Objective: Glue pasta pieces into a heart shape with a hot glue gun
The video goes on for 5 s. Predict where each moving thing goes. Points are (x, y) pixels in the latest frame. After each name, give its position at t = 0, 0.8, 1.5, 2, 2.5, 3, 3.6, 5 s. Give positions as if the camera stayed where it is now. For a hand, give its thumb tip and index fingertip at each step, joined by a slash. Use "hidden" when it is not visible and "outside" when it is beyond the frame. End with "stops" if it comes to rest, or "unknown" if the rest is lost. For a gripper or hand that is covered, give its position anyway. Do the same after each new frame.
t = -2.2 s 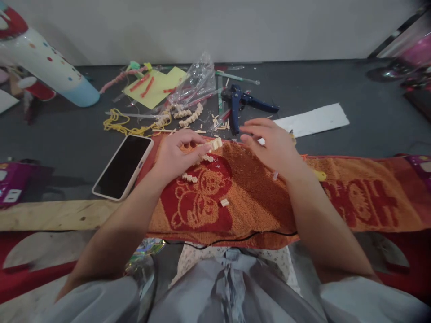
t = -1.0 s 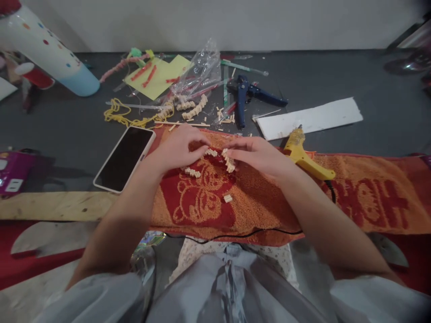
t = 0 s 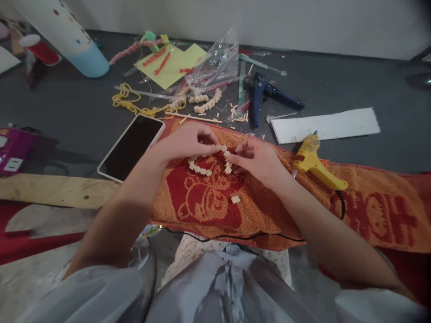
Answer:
heart-shaped pasta outline: (206, 161) (209, 162) (209, 162) (209, 163) (210, 163) (209, 164) (210, 164) (201, 170)
short curved pasta strip: (228, 162) (226, 162) (225, 163) (225, 164) (225, 164) (225, 164) (225, 165) (212, 171)
left hand: (218, 151)/(216, 149) (217, 147)/(218, 149) (216, 149)/(219, 150) (217, 149)/(218, 150) (218, 149)/(217, 151) (218, 151)/(219, 152) (216, 152)/(218, 153) (203, 166)/(207, 166)
right hand: (223, 157)/(238, 154) (222, 157)/(238, 157) (221, 159)/(234, 158) (224, 168)/(228, 158) (224, 177)/(225, 157) (223, 177)/(226, 160) (221, 177)/(226, 161) (206, 182)/(216, 166)

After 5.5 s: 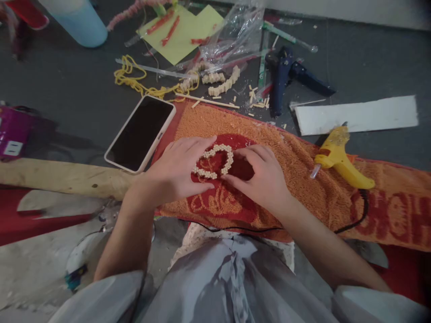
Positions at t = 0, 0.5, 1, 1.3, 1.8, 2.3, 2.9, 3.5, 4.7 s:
heart-shaped pasta outline: (213, 161) (220, 157) stops
short curved pasta strip: (228, 163) (234, 159) (235, 157) (234, 158) hidden hidden hidden hidden hidden
small pasta piece: (251, 193) (251, 193) (251, 193) (251, 193) (251, 193) (253, 194) (253, 178) (268, 169) (309, 184)
left hand: (212, 184)/(217, 142) (215, 171)/(230, 136) (217, 171)/(229, 133) (216, 171)/(227, 134) (219, 173)/(230, 135) (216, 174)/(231, 136) (218, 172)/(230, 137) (266, 178)/(262, 166) (297, 192)/(308, 171)
right hand: (221, 174)/(232, 156) (227, 171)/(238, 153) (228, 169)/(239, 153) (228, 168)/(239, 152) (270, 170)/(269, 177) (254, 193)/(253, 196) (253, 179)/(251, 176) (267, 172)/(263, 170) (309, 188)/(305, 182)

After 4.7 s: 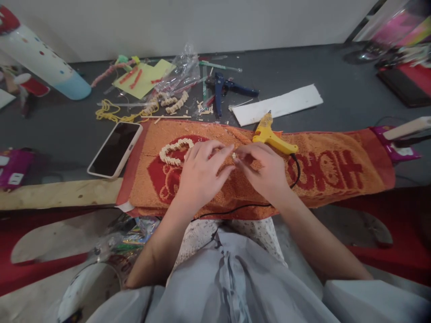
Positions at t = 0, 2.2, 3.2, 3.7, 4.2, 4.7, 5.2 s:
small pasta piece: (234, 156) (133, 172) (180, 175) (186, 172) (183, 170) (182, 169) (180, 161)
yellow hot glue gun: (271, 136) (273, 147) (268, 138) stops
left hand: (230, 164)/(232, 147) (139, 172)/(132, 167) (182, 179)/(183, 175) (187, 176)/(187, 171) (183, 174)/(185, 172) (182, 174)/(185, 171) (172, 174)/(175, 169)
right hand: (235, 159)/(233, 156) (232, 132)/(231, 134) (199, 138)/(190, 137) (194, 157)/(193, 157) (185, 172)/(182, 169) (184, 169)/(181, 169) (184, 162)/(182, 163)

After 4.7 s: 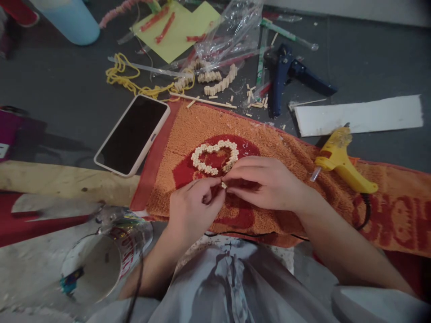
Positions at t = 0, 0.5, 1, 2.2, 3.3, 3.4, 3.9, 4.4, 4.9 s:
small pasta piece: (224, 185) (226, 177) (221, 172) (219, 171) (222, 170) (222, 170) (223, 169) (224, 170) hidden
left hand: (219, 188)/(222, 182) (206, 186)/(211, 179) (210, 177)/(214, 167) (210, 176)/(214, 168) (216, 176)/(216, 171) (217, 176)/(217, 170) (218, 174)/(220, 171) stops
right hand: (228, 186)/(223, 185) (231, 178)/(227, 177) (227, 174)/(223, 172) (224, 173)/(222, 173) (233, 168)/(225, 168) (232, 169)/(225, 168) (231, 169)/(225, 170) (232, 169)/(229, 163) (232, 171)/(231, 142)

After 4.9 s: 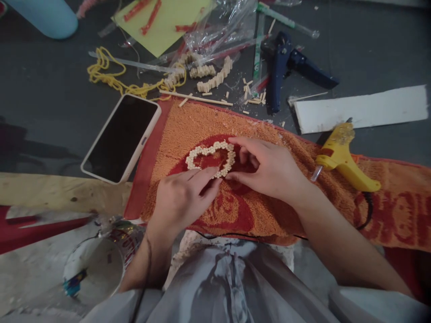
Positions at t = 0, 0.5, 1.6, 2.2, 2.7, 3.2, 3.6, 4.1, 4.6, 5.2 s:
left hand: (215, 179)/(218, 174) (201, 185)/(205, 184) (200, 181)/(184, 160) (197, 180)/(184, 159) (200, 179)/(186, 158) (200, 179)/(187, 159) (200, 179)/(190, 158) (204, 184)/(208, 169) (211, 179)/(212, 177) (210, 181)/(213, 175)
right hand: (230, 174)/(227, 143) (228, 174)/(226, 146) (226, 175)/(225, 144) (221, 180)/(218, 168) (221, 177)/(217, 175) (222, 180)/(216, 174) (221, 179)/(217, 176) (221, 178)/(217, 177) (222, 180)/(218, 177) (226, 175)/(222, 175)

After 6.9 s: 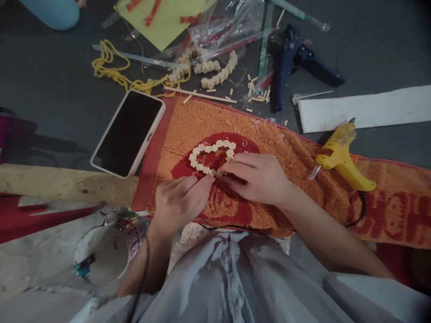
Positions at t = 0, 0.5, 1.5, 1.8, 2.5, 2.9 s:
left hand: (207, 182)/(211, 178) (211, 184)/(216, 181) (211, 183)/(217, 180) (210, 183)/(216, 179) (233, 165)/(226, 157) (232, 166)/(228, 159)
right hand: (222, 175)/(221, 173) (225, 174)/(220, 173) (233, 175)/(228, 175) (237, 166)/(232, 166) (237, 149)/(228, 143) (236, 147)/(227, 144)

